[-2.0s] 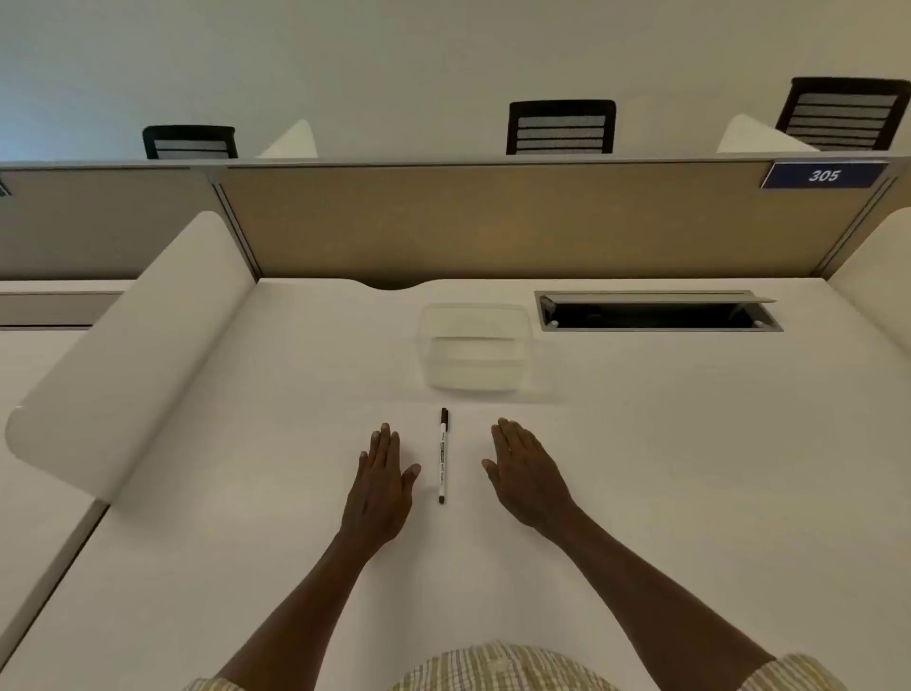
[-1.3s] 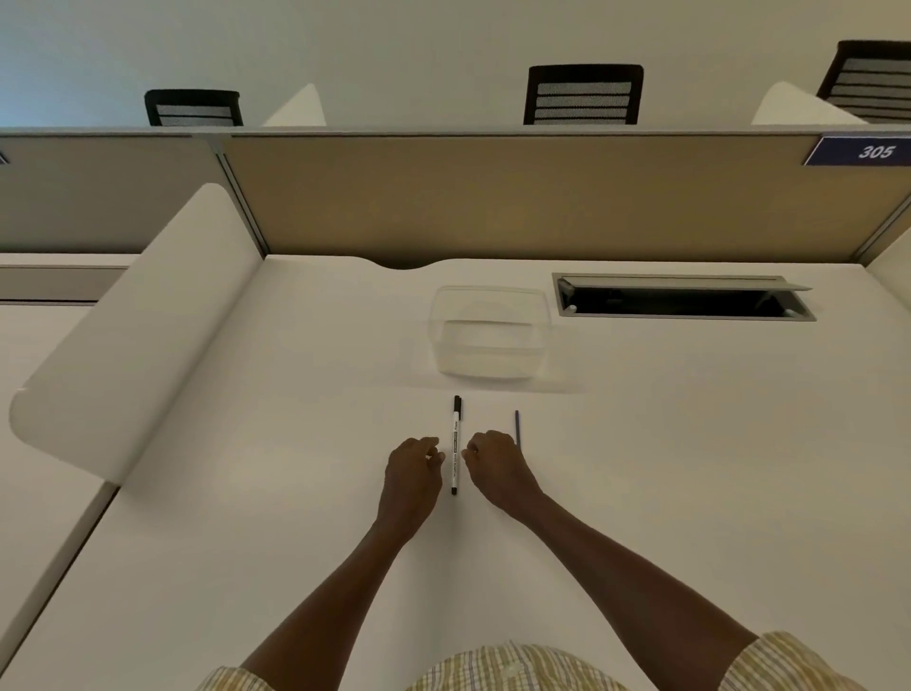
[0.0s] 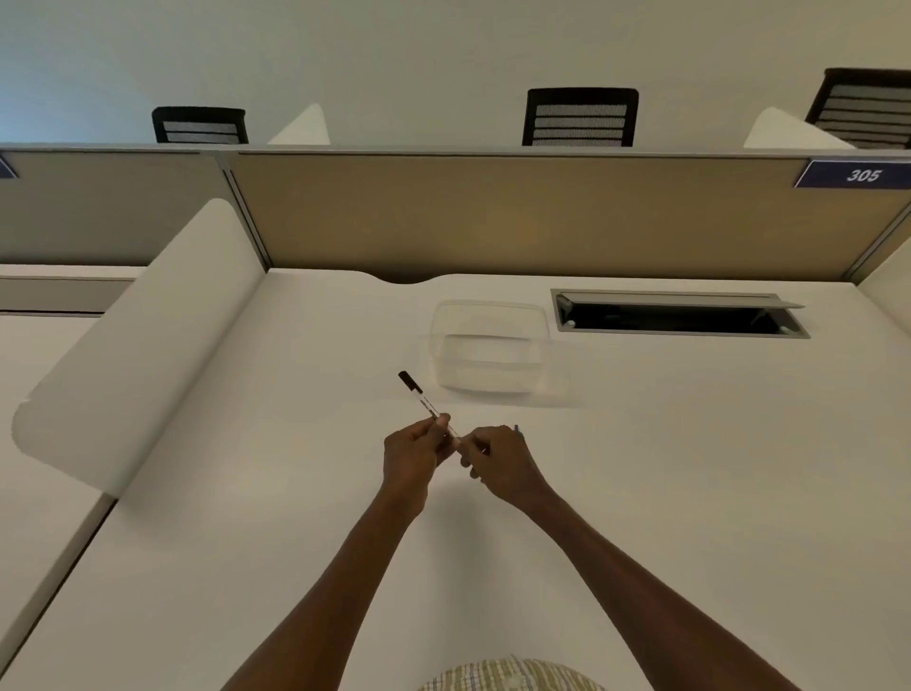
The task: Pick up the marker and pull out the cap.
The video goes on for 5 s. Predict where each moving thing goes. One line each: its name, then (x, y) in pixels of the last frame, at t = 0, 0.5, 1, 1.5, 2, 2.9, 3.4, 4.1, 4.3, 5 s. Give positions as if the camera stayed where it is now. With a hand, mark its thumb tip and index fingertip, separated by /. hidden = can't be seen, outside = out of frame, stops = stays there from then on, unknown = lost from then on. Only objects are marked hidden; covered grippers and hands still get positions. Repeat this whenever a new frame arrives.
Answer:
white marker with black cap: (434, 412) (437, 368) (437, 340) (415, 327) (424, 297) (417, 290) (407, 299) (399, 300) (399, 298) (392, 308)
left hand: (447, 422)/(458, 428) (450, 377)/(463, 372) (446, 355)/(461, 346) (444, 333)/(452, 323) (438, 310)/(455, 303) (438, 306)/(451, 295) (435, 308)/(449, 300) (431, 302)/(446, 296) (428, 302)/(443, 294) (425, 307)/(437, 302)
right hand: (459, 440)/(459, 458) (471, 398)/(460, 432) (465, 377)/(457, 411) (477, 353)/(476, 361) (471, 332)/(464, 363) (468, 323)/(461, 353) (471, 332)/(464, 351) (474, 333)/(472, 341) (470, 327)/(467, 342) (469, 334)/(464, 342)

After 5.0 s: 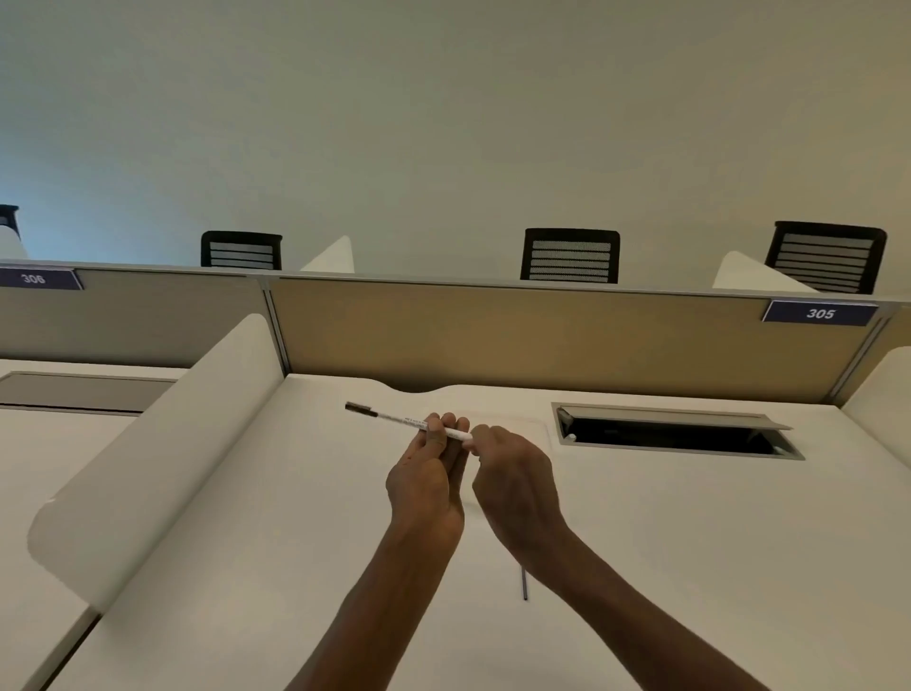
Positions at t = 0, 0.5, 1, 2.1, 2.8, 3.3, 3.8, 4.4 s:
white marker with black cap: (411, 423) (419, 395) (407, 411) (424, 385) (413, 398) (408, 397) (414, 412) (406, 414)
short black end cap: hidden hidden hidden (481, 434) hidden hidden (473, 451) (473, 447)
left hand: (441, 424)/(451, 419) (437, 406)/(456, 404) (432, 415)/(446, 408) (449, 393)/(468, 395) (435, 404)/(448, 395) (433, 408)/(447, 398) (435, 420)/(451, 414) (434, 424)/(442, 412)
right hand: (479, 449)/(474, 457) (471, 424)/(458, 455) (471, 439)/(468, 450) (481, 415)/(457, 444) (474, 428)/(477, 447) (468, 424)/(456, 447) (464, 421)/(457, 455) (464, 437)/(461, 456)

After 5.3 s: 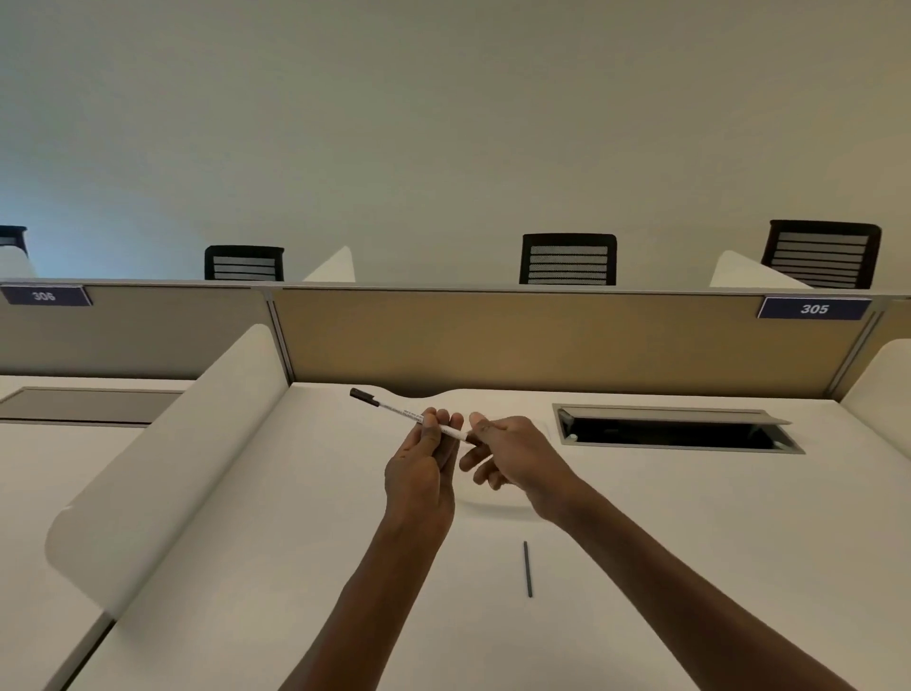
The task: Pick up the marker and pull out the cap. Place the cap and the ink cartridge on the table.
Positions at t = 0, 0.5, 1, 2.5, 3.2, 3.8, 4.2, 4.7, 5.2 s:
white marker with black cap: (410, 415) (406, 425) (412, 445) (410, 457) (400, 484) (396, 495) (394, 494) (404, 494) (430, 495)
short black end cap: (473, 440) (470, 443) (477, 447) (484, 456) (510, 499) (498, 560) stops
left hand: (432, 420)/(446, 412) (430, 428)/(440, 418) (438, 440)/(449, 432) (436, 453)/(446, 444) (423, 477)/(435, 473) (419, 491)/(429, 489) (418, 492)/(427, 489) (427, 490)/(437, 489) (444, 491)/(460, 495)
right hand: (475, 413)/(462, 447) (475, 448)/(471, 448) (485, 445)/(480, 442) (495, 455)/(492, 448) (525, 519)/(518, 521) (505, 574)/(502, 576) (494, 572)/(500, 575) (515, 548)/(516, 559) (486, 510)/(487, 519)

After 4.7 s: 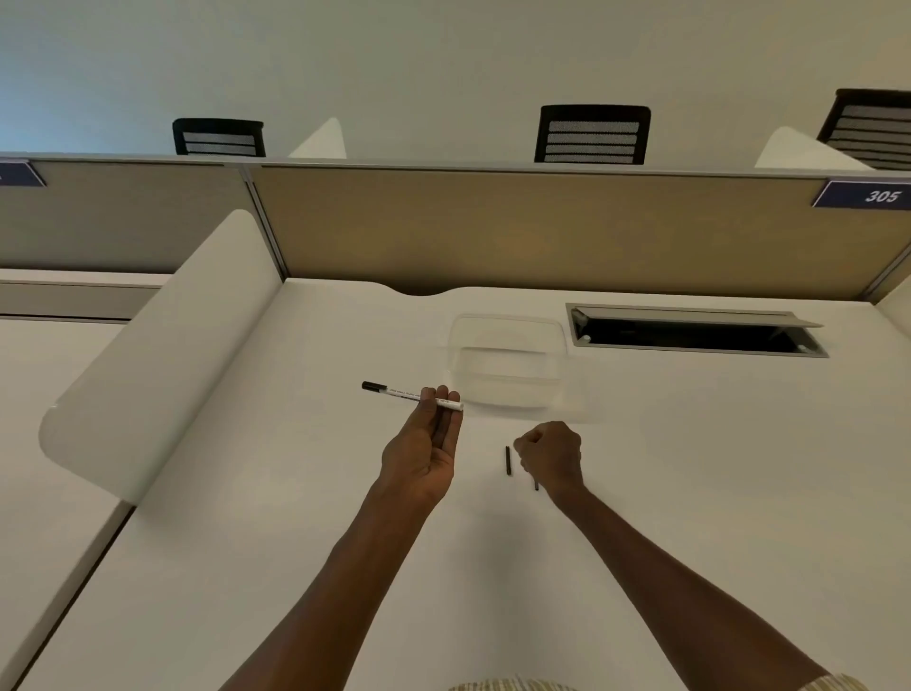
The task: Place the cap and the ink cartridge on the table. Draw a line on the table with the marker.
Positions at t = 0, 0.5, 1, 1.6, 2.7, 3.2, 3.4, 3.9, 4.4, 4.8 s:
white marker with black cap: (413, 396) (441, 399) (489, 412) (519, 393) (481, 430) (467, 431) (467, 431) (462, 433) (466, 431) (462, 413)
left hand: (437, 393)/(448, 391) (456, 395)/(473, 398) (494, 406)/(505, 409) (427, 443)/(416, 427) (432, 480)/(399, 447) stops
right hand: (526, 448)/(526, 457) (498, 412)/(499, 421) (483, 388)/(477, 388) (526, 385)/(535, 374) (483, 424)/(487, 401) (476, 418)/(466, 392) (472, 419)/(466, 393) (467, 429)/(456, 394) (471, 419)/(468, 387) (474, 401)/(474, 377)

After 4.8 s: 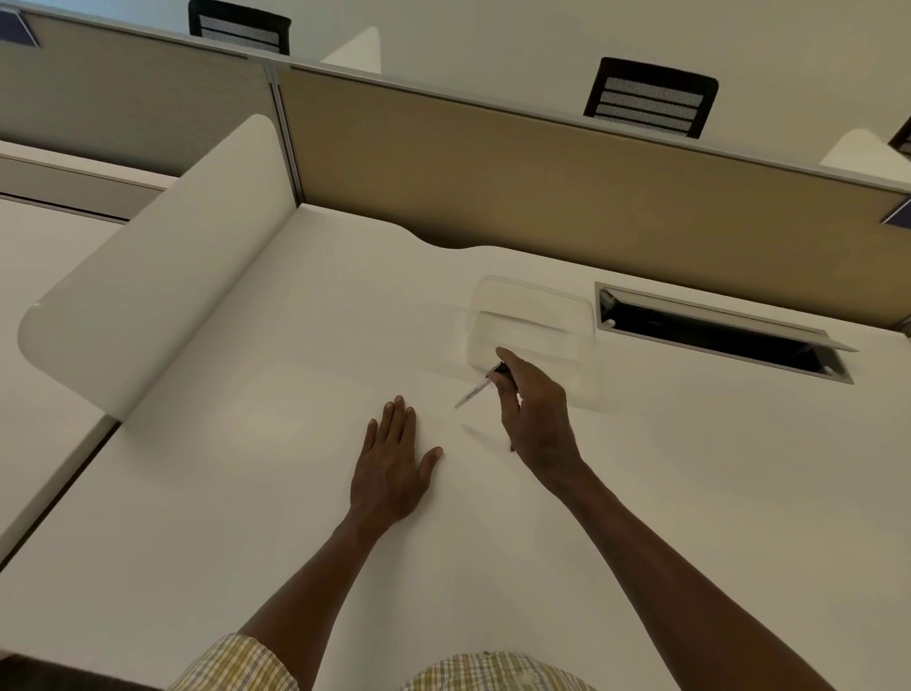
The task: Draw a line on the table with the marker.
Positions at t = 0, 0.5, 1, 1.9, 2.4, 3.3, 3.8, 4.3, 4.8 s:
white marker with black cap: (483, 385) (476, 402) (478, 399) (470, 410) (472, 380) (470, 387) (474, 407) (470, 386) (471, 393)
right hand: (497, 375)/(501, 349) (486, 388)/(485, 362) (489, 385)/(490, 364) (482, 390)/(485, 373) (487, 367)/(490, 343) (483, 371)/(485, 350) (486, 385)/(484, 369) (482, 370)/(485, 350) (478, 382)/(478, 364)

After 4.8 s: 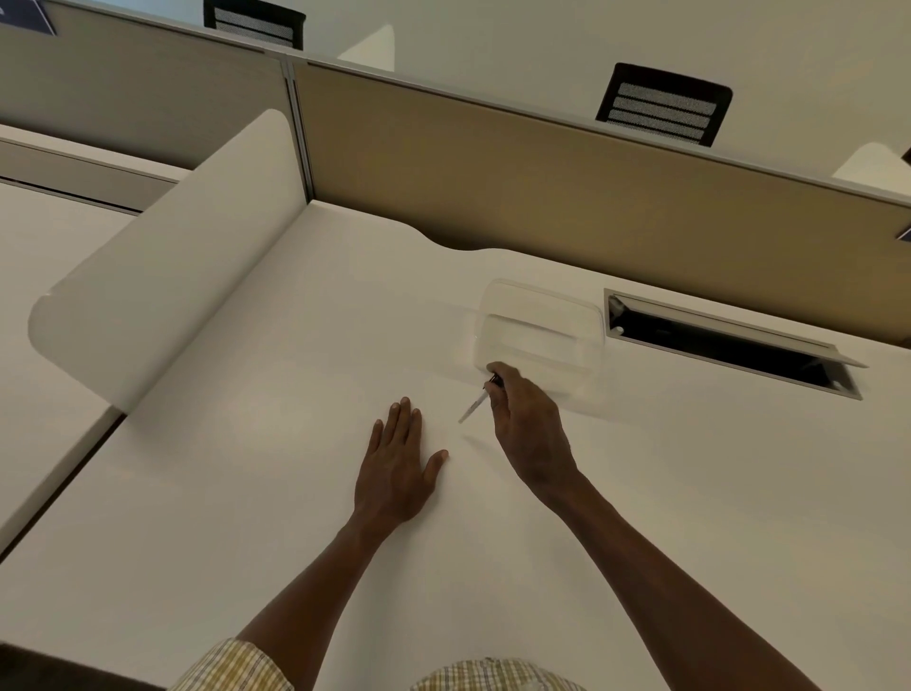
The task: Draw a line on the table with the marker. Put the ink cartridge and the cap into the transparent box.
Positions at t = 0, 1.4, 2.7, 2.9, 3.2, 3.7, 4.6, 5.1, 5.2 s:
white marker with black cap: (481, 398) (503, 373) (476, 377) (458, 368) (448, 361) (449, 367) (464, 362) (469, 369) (470, 369)
thin blue ink cartridge: hidden (470, 404) (496, 439) (496, 439) (496, 439) (491, 431) (527, 351) (544, 324) (541, 326)
left hand: (441, 449)/(410, 408) (440, 452)/(410, 409) (477, 386)/(483, 375) (461, 375)/(465, 367) (453, 367)/(453, 359) (453, 372)/(455, 362) (469, 368)/(471, 359) (474, 376)/(476, 367) (474, 376)/(476, 367)
right hand: (489, 387)/(489, 369) (517, 362)/(518, 341) (541, 358)/(535, 354) (540, 383)/(534, 391) (519, 421)/(515, 432) (493, 427)/(501, 434) (535, 354)/(538, 365) (555, 321)/(557, 327) (552, 321)/(554, 328)

